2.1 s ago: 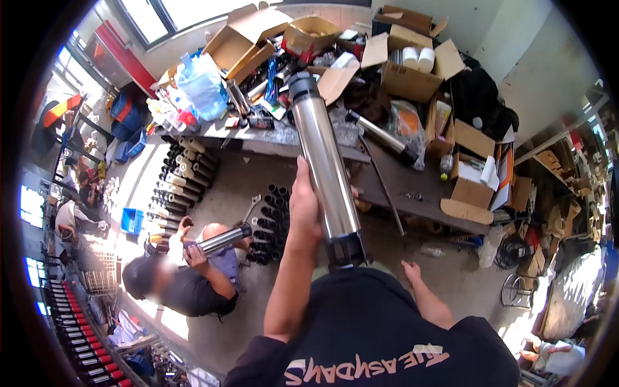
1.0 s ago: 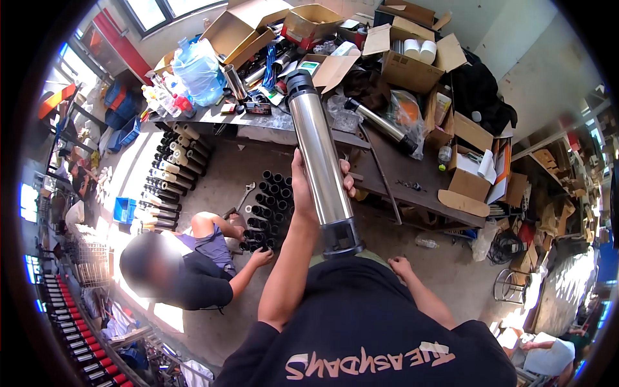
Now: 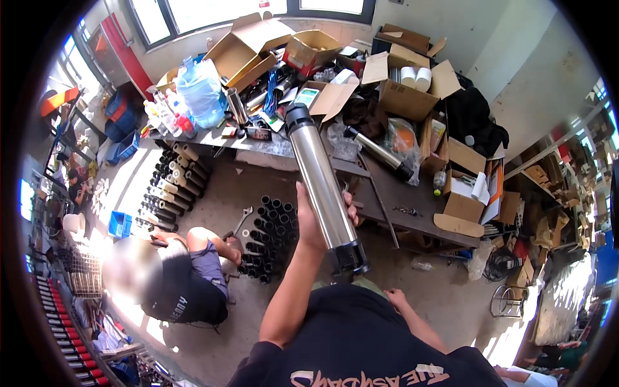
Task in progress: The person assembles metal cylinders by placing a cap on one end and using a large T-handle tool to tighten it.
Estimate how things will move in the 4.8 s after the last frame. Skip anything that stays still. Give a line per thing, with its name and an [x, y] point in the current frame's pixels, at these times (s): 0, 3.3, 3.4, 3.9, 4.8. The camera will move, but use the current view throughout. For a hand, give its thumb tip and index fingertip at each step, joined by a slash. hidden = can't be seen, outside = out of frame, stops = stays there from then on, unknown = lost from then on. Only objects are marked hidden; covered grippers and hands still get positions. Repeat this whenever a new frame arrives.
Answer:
steel cylinder with black caps: [326, 189] [434, 293] stops
steel cylinder with black caps: hidden hidden hidden [280, 279] [319, 151]
long metal lever bar: [378, 200] hidden hidden hidden [399, 213]
left hand: [299, 183]/[338, 171] [289, 284]/[282, 288] [286, 284]/[280, 288] [287, 279]/[282, 287] [315, 134]/[307, 127]
right hand: [383, 291]/[387, 293] [403, 244]/[404, 247] [405, 242]/[406, 245] [414, 234]/[416, 236] [406, 260]/[409, 269]

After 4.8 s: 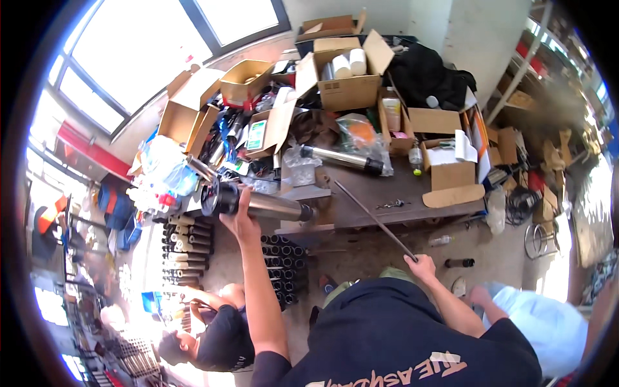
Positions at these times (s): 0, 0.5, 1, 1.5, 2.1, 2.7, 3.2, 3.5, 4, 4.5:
steel cylinder with black caps: [259, 204] [278, 183] [280, 193] [285, 186] [288, 189] [278, 177] [243, 227] [295, 180] [276, 196] [277, 194]
long metal lever bar: [375, 220] [393, 235] [382, 227] [373, 210] [394, 202] [289, 232] [211, 199] [288, 140] [274, 156] [295, 161]
left hand: [247, 192]/[240, 187] [277, 153]/[268, 151] [292, 183]/[275, 176] [299, 180]/[281, 173] [297, 174]/[274, 176] [296, 170]/[276, 168] [315, 166]/[287, 176] [296, 215]/[297, 223] [244, 225]/[240, 225] [216, 188]/[210, 193]
right hand: [406, 257]/[413, 263] [417, 286]/[424, 296] [416, 279]/[424, 289] [423, 265]/[431, 271] [449, 255]/[458, 259] [320, 309]/[317, 303] [167, 221]/[169, 230] [253, 90]/[253, 84] [294, 74]/[307, 72] [359, 157]/[379, 138]

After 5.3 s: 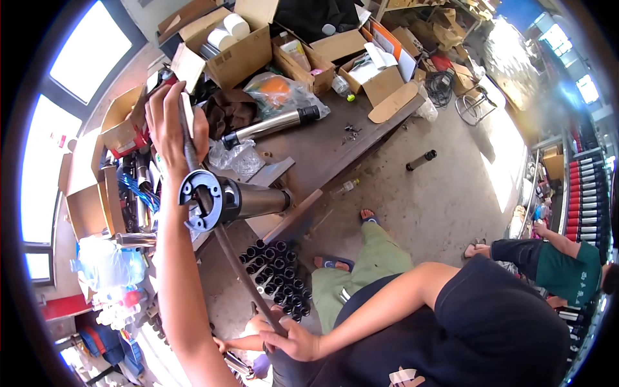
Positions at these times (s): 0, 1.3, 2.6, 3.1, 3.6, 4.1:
steel cylinder with black caps: [242, 200] [243, 197] [250, 202] [289, 225] [310, 162] [317, 181]
long metal lever bar: [219, 230] [226, 151] [264, 164] [365, 116] [324, 167] [317, 168]
left hand: [194, 111]/[174, 89] [168, 228]/[162, 239] [177, 201]/[149, 218] [246, 226]/[258, 198] [372, 200]/[316, 148] [323, 234]/[310, 132]
right hand: [262, 336]/[270, 346] [298, 67]/[307, 61] [367, 127]/[377, 122] [408, 109]/[414, 113] [373, 181]/[381, 183] [354, 189]/[362, 193]

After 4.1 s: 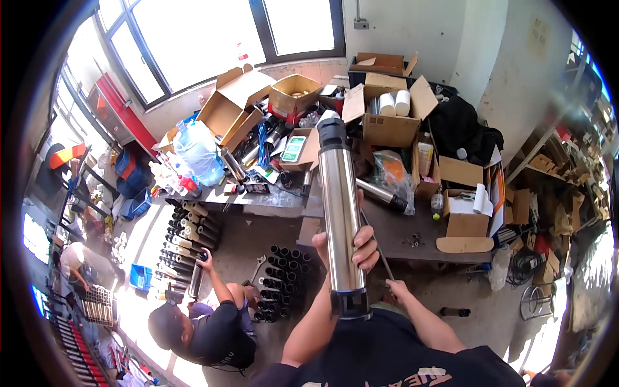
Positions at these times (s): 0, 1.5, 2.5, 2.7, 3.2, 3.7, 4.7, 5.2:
steel cylinder with black caps: [340, 215] [322, 229] [320, 229] [327, 227] [460, 315] [450, 327] stops
long metal lever bar: [376, 243] [368, 237] [371, 241] [374, 241] [423, 236] hidden hidden hidden
left hand: [319, 234]/[360, 195] [304, 221]/[331, 216] [300, 223]/[329, 227] [323, 227]/[336, 227] [437, 329]/[446, 308] [345, 321]/[342, 318] [296, 334]/[287, 335] [290, 332]/[292, 339]
right hand: [386, 279]/[388, 287] [379, 278]/[387, 278] [388, 290]/[401, 289] [391, 289]/[402, 287] [475, 306]/[496, 288] [449, 330]/[457, 334] [404, 280]/[405, 278] [406, 271]/[409, 276]

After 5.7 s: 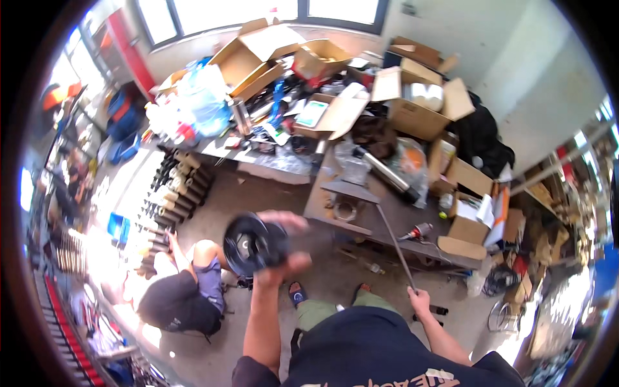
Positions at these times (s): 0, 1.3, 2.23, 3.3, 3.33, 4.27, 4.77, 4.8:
steel cylinder with black caps: [285, 242] [354, 178] [362, 182] [349, 178] [349, 179] [358, 183] [367, 190] [368, 188]
long metal lever bar: [396, 246] [417, 226] [375, 133] [373, 163] [375, 164] [386, 168] [384, 160] [384, 159]
left hand: [309, 257]/[289, 221] [373, 178]/[361, 156] [426, 151]/[445, 169] [307, 129]/[297, 131] [307, 128]/[298, 131] [316, 144]/[313, 142] [327, 172]/[320, 173] [329, 170]/[321, 173]
right hand: [409, 289]/[412, 299] [451, 286]/[456, 287] [274, 135]/[270, 135] [460, 177]/[459, 186] [459, 176]/[458, 184] [466, 188]/[462, 191] [446, 162]/[443, 162] [446, 165]/[444, 162]

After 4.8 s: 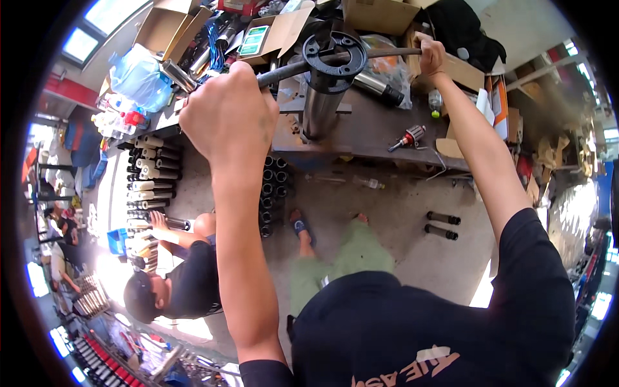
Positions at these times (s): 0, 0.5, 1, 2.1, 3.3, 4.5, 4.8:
steel cylinder with black caps: [325, 95] [302, 95] [303, 96] [310, 107] [301, 162] [305, 94] [305, 93]
long metal lever bar: [339, 58] [330, 64] [338, 80] [373, 155] [396, 153] [398, 121] [402, 119]
left hand: [249, 88]/[240, 96] [229, 49]/[216, 63] [260, 56]/[260, 67] [285, 145]/[337, 105] [281, 143]/[313, 140] [294, 75]/[315, 85] [293, 72]/[319, 108]
right hand: [423, 49]/[418, 47] [454, 79]/[453, 92] [448, 126]/[444, 136] [387, 200]/[390, 213] [422, 216]/[425, 231] [478, 172]/[475, 188] [487, 175]/[481, 191]

